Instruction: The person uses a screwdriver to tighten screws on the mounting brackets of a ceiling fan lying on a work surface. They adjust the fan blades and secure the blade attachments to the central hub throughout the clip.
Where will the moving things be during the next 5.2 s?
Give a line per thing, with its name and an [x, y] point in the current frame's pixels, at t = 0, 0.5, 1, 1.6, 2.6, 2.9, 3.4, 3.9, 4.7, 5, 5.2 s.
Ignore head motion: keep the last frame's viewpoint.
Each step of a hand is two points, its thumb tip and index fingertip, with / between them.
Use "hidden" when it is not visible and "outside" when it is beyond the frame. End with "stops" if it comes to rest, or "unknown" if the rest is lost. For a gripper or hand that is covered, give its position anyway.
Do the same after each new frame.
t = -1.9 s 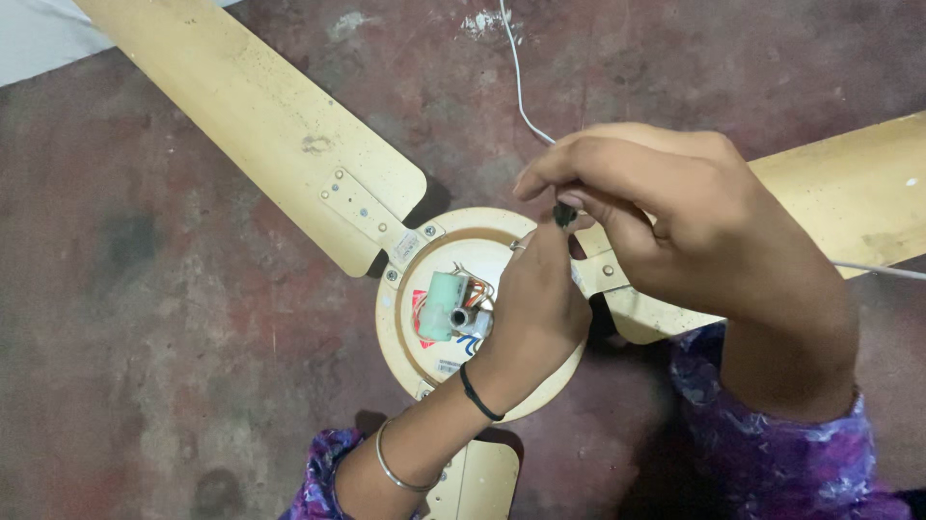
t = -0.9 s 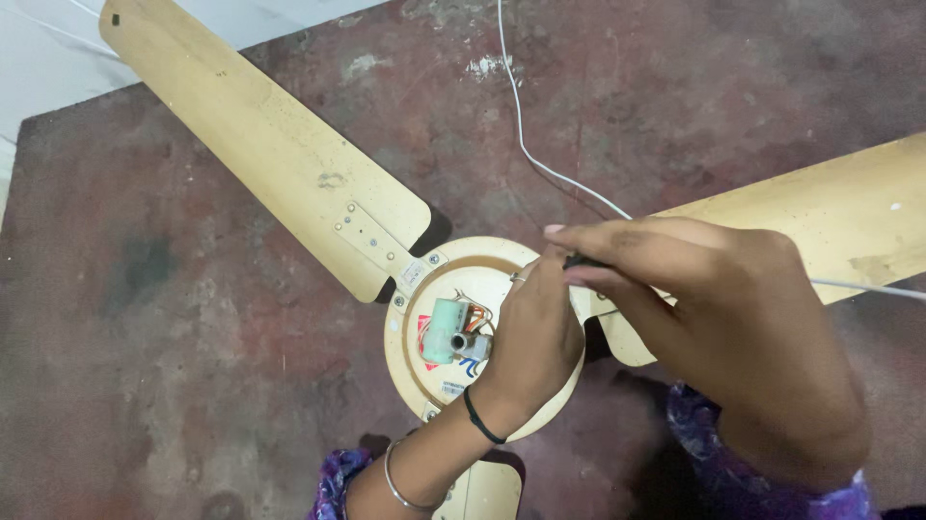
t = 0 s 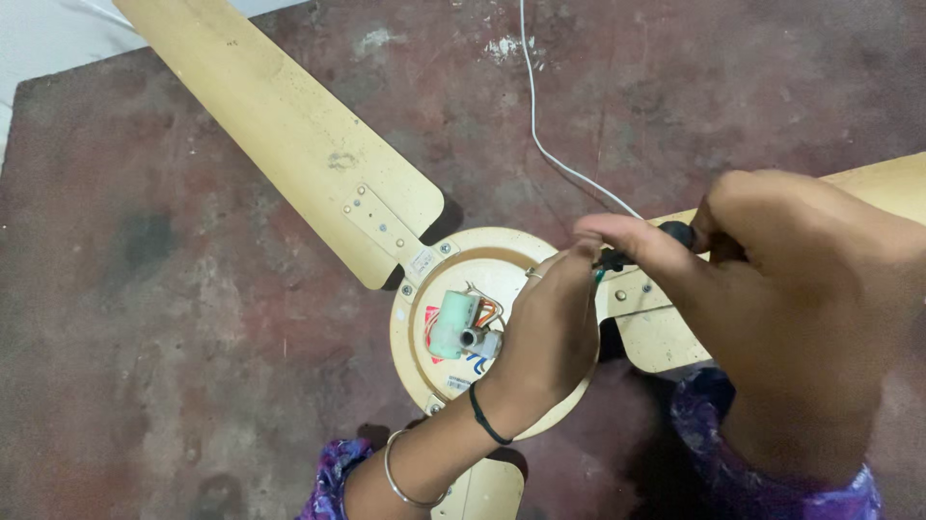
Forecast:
black-handled screwdriver: [625, 256] [614, 266] [627, 247] [617, 243] [694, 247] [702, 242] [710, 238] [704, 241] [703, 266] [696, 258] [685, 258]
left hand: [575, 285]/[595, 235] [578, 289]/[606, 233] [596, 291]/[573, 219] [598, 294]/[586, 227] [611, 302]/[620, 275] stops
right hand: [643, 223]/[640, 159] [650, 276]/[626, 237] [636, 240]/[665, 186] [606, 243]/[624, 184] [695, 215]/[731, 172] [706, 208]/[745, 163] [724, 196]/[761, 157] [706, 201]/[735, 157] [754, 255]/[722, 248] [707, 246]/[694, 212] [688, 248]/[685, 213]

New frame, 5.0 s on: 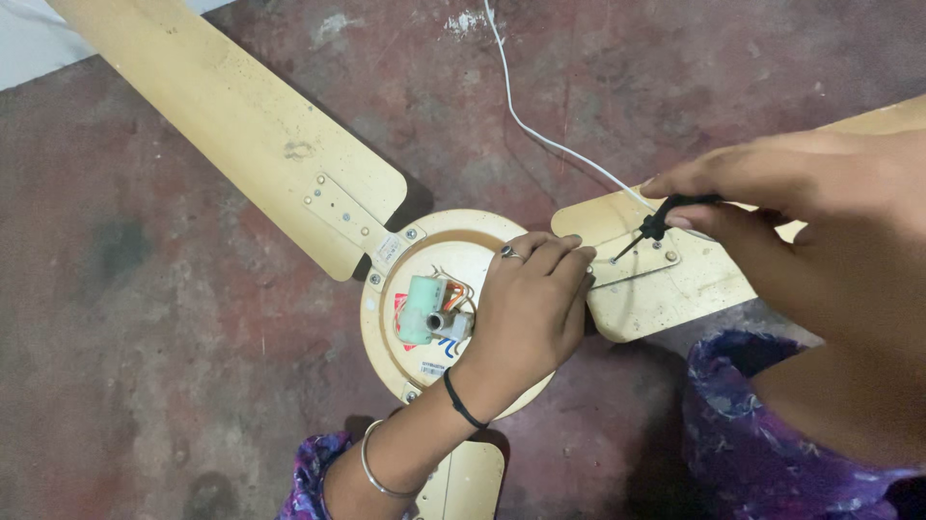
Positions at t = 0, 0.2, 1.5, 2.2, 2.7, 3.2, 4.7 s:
black-handled screwdriver: [657, 224] [645, 225] [663, 234] [643, 209] [650, 216] [651, 219] [615, 225]
left hand: [582, 282]/[589, 249] [582, 281]/[589, 252] [632, 262]/[632, 243] [615, 253]/[627, 229] [615, 255]/[627, 232] [617, 256]/[630, 233] [323, 300]/[314, 271]
right hand: [666, 211]/[652, 175] [647, 214]/[643, 177] [626, 228]/[674, 215] [719, 221]/[627, 181] [763, 291]/[641, 187] [777, 315]/[660, 179] [613, 201]/[600, 126]

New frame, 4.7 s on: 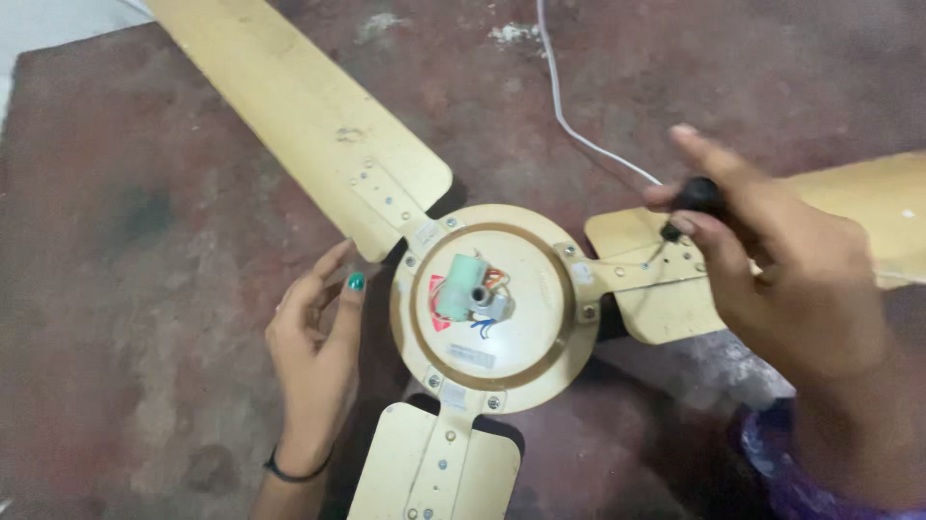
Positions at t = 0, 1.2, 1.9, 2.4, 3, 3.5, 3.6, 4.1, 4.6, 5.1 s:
black-handled screwdriver: [676, 227] [735, 216] [457, 171] [423, 172] [412, 178] [403, 179] [405, 181] [418, 174] [396, 172] [402, 167]
left hand: [355, 280]/[348, 250] [381, 272]/[379, 261] [383, 268]/[381, 263] [385, 267]/[382, 263] [385, 265]/[383, 260] [397, 215]/[396, 188] [433, 206]/[440, 175] [443, 207]/[455, 183] [446, 210]/[450, 184] [445, 201]/[450, 180]
right hand: [675, 205]/[675, 131] [775, 186]/[782, 177] [484, 165]/[475, 106] [423, 156]/[417, 115] [416, 159]/[395, 109] [415, 176]/[370, 126] [429, 164]/[378, 119] [459, 157]/[404, 133] [394, 143]/[390, 104] [424, 148]/[381, 137]

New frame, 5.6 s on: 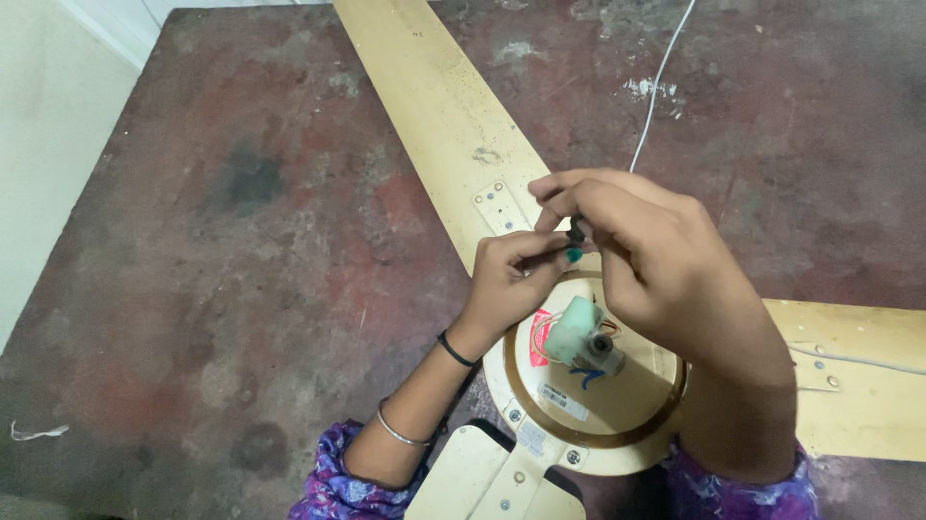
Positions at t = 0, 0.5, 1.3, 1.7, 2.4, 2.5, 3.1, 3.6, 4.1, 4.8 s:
black-handled screwdriver: [577, 231] [579, 223] [599, 197] [611, 186] [609, 203] [622, 208] [569, 207] [608, 185] [612, 183] [601, 176]
left hand: [561, 257]/[568, 237] [562, 255]/[572, 232] [567, 254]/[573, 228] [565, 257]/[573, 231] [558, 255]/[575, 225] [557, 259]/[577, 230] [560, 254]/[571, 235] [559, 255]/[576, 223] [558, 254]/[576, 219] [553, 254]/[569, 224]
right hand: [609, 229]/[569, 216] [594, 203]/[573, 168] [596, 182]/[602, 143] [616, 200]/[630, 169] [613, 176]/[636, 160] [629, 162]/[660, 157] [573, 178]/[596, 176] [644, 113]/[616, 107] [610, 145]/[636, 122] [601, 140]/[609, 76]

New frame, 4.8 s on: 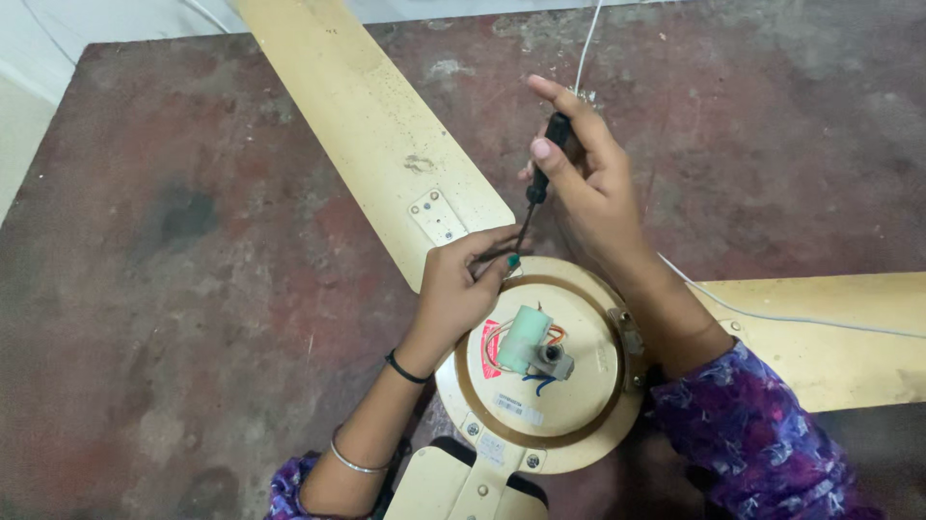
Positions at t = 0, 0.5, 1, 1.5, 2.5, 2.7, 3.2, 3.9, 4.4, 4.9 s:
black-handled screwdriver: [540, 183] [539, 189] [522, 194] [525, 208] [548, 213] [547, 205] [536, 200] [530, 214] [525, 215] [529, 208]
right hand: [536, 149]/[539, 88] [528, 175]/[542, 96] [530, 183]/[523, 99] [516, 187]/[521, 157] [573, 162]/[521, 207] [597, 132]/[534, 125] [535, 167]/[554, 125] [524, 196]/[528, 156] [492, 197]/[532, 169] [526, 183]/[513, 129]

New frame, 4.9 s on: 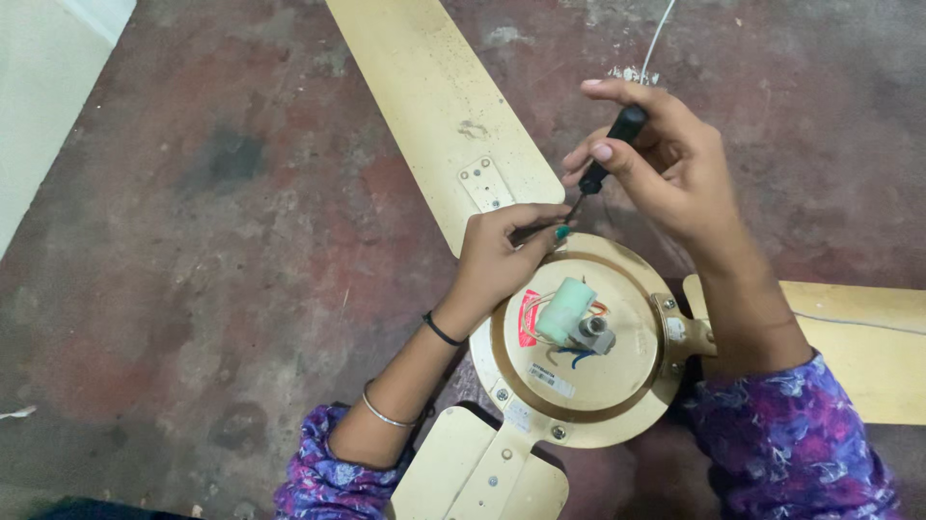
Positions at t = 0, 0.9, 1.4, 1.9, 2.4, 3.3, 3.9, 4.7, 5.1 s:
black-handled screwdriver: [595, 176] [605, 169] [585, 163] [580, 140] [581, 155] [652, 234] [646, 242] [639, 241] [632, 211]
left hand: [556, 231]/[567, 207] [553, 232]/[567, 207] [553, 235]/[562, 214] [540, 220]/[555, 198] [542, 227]/[558, 194] [552, 211]/[567, 202] [556, 212]/[570, 203] [557, 215]/[570, 205] [555, 225]/[571, 213]
right hand: [596, 149]/[590, 88] [609, 131]/[632, 110] [581, 169]/[587, 152] [588, 93]/[593, 84] [596, 82]/[596, 91] [658, 253]/[664, 225] [654, 241]/[646, 240] [649, 237]/[646, 239] [642, 213]/[648, 210]

